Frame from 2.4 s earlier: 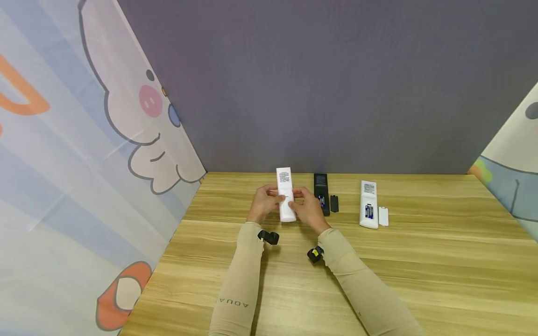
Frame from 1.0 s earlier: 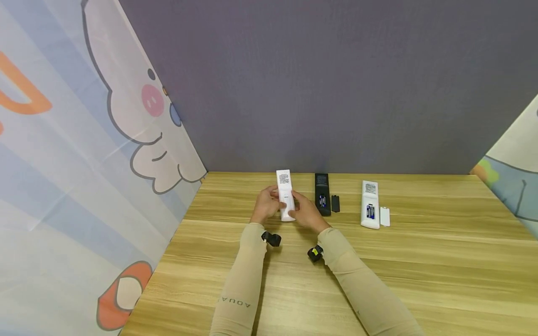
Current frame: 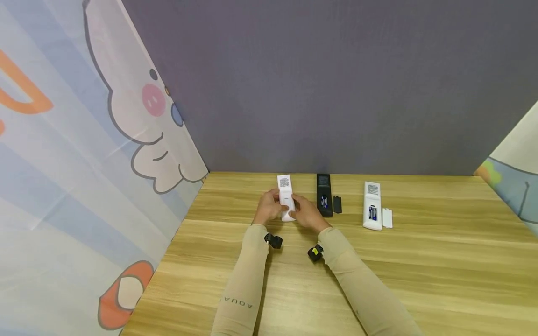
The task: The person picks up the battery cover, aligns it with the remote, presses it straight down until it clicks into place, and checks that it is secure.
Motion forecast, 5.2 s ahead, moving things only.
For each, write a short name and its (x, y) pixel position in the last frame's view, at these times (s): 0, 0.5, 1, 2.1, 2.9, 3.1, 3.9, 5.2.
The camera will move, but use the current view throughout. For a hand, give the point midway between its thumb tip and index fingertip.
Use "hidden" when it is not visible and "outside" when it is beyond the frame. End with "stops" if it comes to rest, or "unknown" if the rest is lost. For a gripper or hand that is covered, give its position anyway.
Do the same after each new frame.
left hand: (285, 201) (284, 202) (287, 205) (285, 201) (292, 192) (296, 192) (319, 201) (327, 197)
right hand: (290, 204) (290, 205) (290, 206) (290, 209) (306, 204) (316, 201) (337, 201) (340, 203)

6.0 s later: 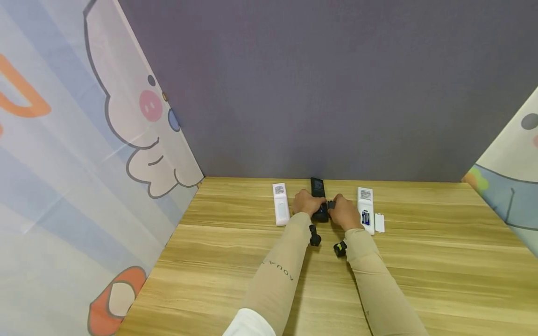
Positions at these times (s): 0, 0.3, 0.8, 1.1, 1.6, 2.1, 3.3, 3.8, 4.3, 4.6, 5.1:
left hand: (322, 203) (319, 200) (315, 200) (315, 195) stops
right hand: (334, 208) (335, 206) (336, 207) (337, 207) (336, 206) (336, 204) (337, 195) (336, 195) (333, 196) (331, 197) (328, 198)

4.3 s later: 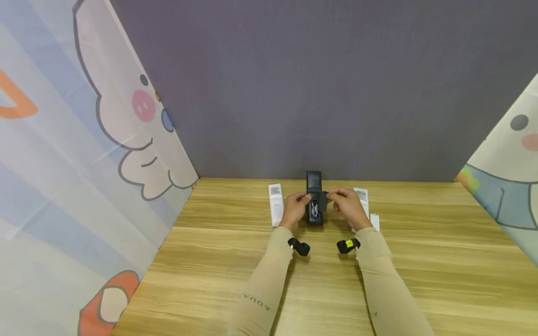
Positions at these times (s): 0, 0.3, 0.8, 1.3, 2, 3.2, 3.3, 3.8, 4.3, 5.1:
right hand: (329, 197) (327, 198) (324, 199) stops

